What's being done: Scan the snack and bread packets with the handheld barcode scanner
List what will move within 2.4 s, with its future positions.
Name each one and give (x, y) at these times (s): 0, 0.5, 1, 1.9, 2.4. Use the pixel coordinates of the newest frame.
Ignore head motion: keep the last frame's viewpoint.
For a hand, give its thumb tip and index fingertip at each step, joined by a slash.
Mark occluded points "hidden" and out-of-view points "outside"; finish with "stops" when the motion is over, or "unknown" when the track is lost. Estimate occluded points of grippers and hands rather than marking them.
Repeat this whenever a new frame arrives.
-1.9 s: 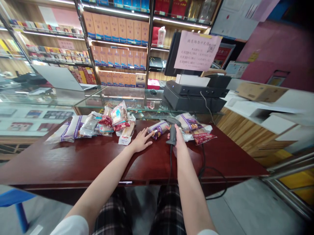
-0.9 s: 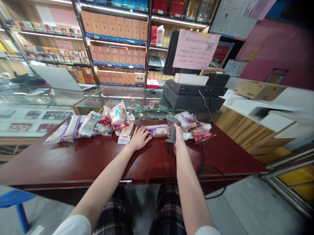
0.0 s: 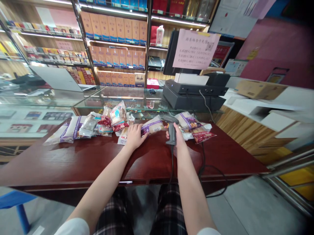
gray handheld barcode scanner: (172, 128) (168, 132) (164, 132) stops
purple and white bread packet: (152, 126) (130, 112) (131, 115) (130, 115) (114, 112)
left hand: (148, 133)/(143, 126) (132, 123)/(122, 115) (132, 123)/(123, 114) (132, 123)/(125, 116) (119, 121)/(109, 114)
right hand: (174, 122)/(166, 127) (169, 124)/(162, 129) (164, 126)/(158, 128) stops

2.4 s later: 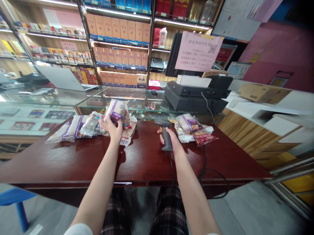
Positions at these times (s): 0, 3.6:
gray handheld barcode scanner: (165, 133) (180, 131)
purple and white bread packet: (188, 123) (157, 127)
left hand: (120, 121)/(110, 114) (159, 131)/(152, 124)
right hand: (166, 127)/(160, 130) (176, 125)/(176, 124)

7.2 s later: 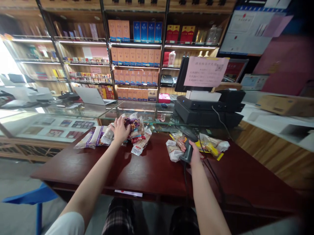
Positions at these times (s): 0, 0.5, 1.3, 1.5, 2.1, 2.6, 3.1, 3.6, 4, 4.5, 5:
gray handheld barcode scanner: (188, 146) (191, 146) (189, 147) (189, 147) (187, 148) (182, 149) stops
small white and clear bread packet: (174, 151) (174, 151) (170, 151) (169, 151) (159, 137) (158, 135) (158, 135) (158, 135) (159, 134) (164, 132) (150, 125)
left hand: (130, 125)/(125, 117) (169, 145)/(164, 142) (167, 146)/(168, 149) (169, 148)/(168, 151) (153, 136)/(157, 135) (154, 136)/(154, 135) (155, 136)/(155, 134) (155, 136)/(154, 133) (155, 136)/(155, 133) (161, 137)/(160, 131) (149, 136)/(150, 129)
right hand: (188, 140)/(183, 143) (191, 141)/(186, 143) (189, 141)/(184, 143) (189, 141)/(185, 144) (188, 142)/(183, 143) (182, 143)/(179, 144) (180, 143)/(177, 145) (180, 143)/(177, 145) (180, 143)/(177, 146) (183, 142)/(179, 142) (183, 143)/(178, 143)

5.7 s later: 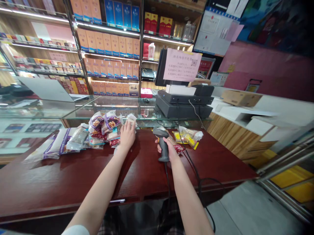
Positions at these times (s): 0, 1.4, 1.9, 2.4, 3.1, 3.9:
gray handheld barcode scanner: (163, 143) hidden (171, 142) stops
small white and clear bread packet: (130, 123) (142, 131) stops
red and clear snack packet: (177, 148) (177, 148) (157, 142) (153, 140) (148, 130) (140, 127)
left hand: (133, 131)/(135, 122) (144, 143)/(148, 136) (152, 148)/(154, 142) (150, 148)/(146, 139) (141, 135)/(142, 134) (132, 132)/(135, 130)

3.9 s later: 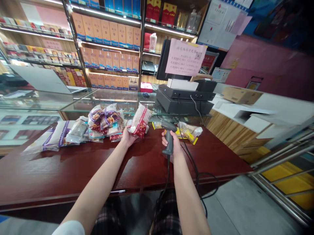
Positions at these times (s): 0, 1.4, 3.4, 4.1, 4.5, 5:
gray handheld barcode scanner: (169, 137) (171, 135) hidden (176, 132) (175, 131) (162, 135)
red and clear snack packet: (140, 121) (132, 124) (130, 124) stops
yellow and clear snack packet: (157, 125) (157, 125) (158, 126) (155, 128) (151, 126) (132, 121)
left hand: (132, 126)/(135, 124) (144, 133)/(146, 126) (169, 138)/(166, 132) (156, 132)/(153, 127) (149, 123)/(152, 126) (129, 121)/(137, 119)

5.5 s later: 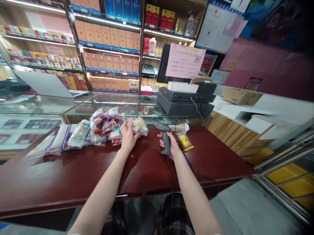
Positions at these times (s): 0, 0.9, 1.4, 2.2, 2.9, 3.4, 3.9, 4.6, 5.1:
gray handheld barcode scanner: (165, 138) (163, 140) (163, 140) (165, 141) (166, 139) (174, 137) (171, 138) (172, 137) (171, 135)
yellow and clear snack packet: (138, 125) (136, 124) (138, 125) (137, 124) (132, 123) (132, 123) stops
yellow and clear snack packet: (175, 138) (175, 138) (175, 138) (175, 138) (170, 138) (167, 138) (164, 138) (151, 135) (138, 124)
left hand: (137, 131)/(134, 122) (133, 131)/(136, 121) (134, 131)/(135, 120) (134, 131)/(133, 120) (136, 130)/(130, 121) (137, 131)/(135, 124) (153, 146)/(156, 139) (148, 138)/(149, 139) (135, 125)/(138, 132)
right hand: (167, 132)/(161, 134) (163, 133)/(157, 137) (164, 133)/(160, 139) (165, 133)/(159, 138) (167, 132)/(162, 135) (172, 132)/(172, 131) (169, 133)/(169, 134) stops

